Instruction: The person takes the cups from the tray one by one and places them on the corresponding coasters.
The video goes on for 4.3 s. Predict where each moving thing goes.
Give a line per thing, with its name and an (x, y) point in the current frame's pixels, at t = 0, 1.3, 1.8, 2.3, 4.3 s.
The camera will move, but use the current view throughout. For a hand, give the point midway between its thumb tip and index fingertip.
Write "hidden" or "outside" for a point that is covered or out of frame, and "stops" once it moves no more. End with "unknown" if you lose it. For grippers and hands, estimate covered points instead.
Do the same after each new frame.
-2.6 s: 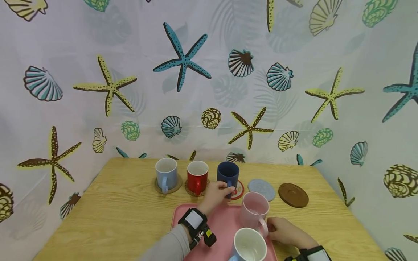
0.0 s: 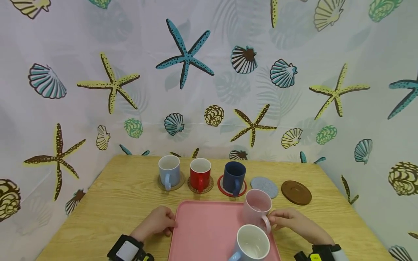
pink mug: (257, 208) (271, 184) (270, 178) stops
right hand: (267, 216) (271, 197) (267, 186) (266, 188) outside

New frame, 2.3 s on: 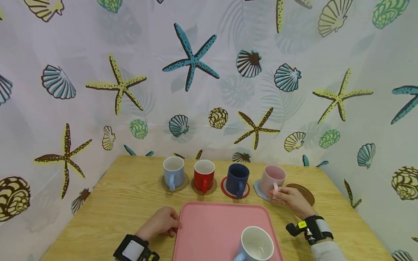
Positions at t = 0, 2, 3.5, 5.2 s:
wide light blue mug with white inside: (256, 246) (252, 243) (283, 202) (304, 187)
right hand: (270, 190) outside (296, 211) (300, 204)

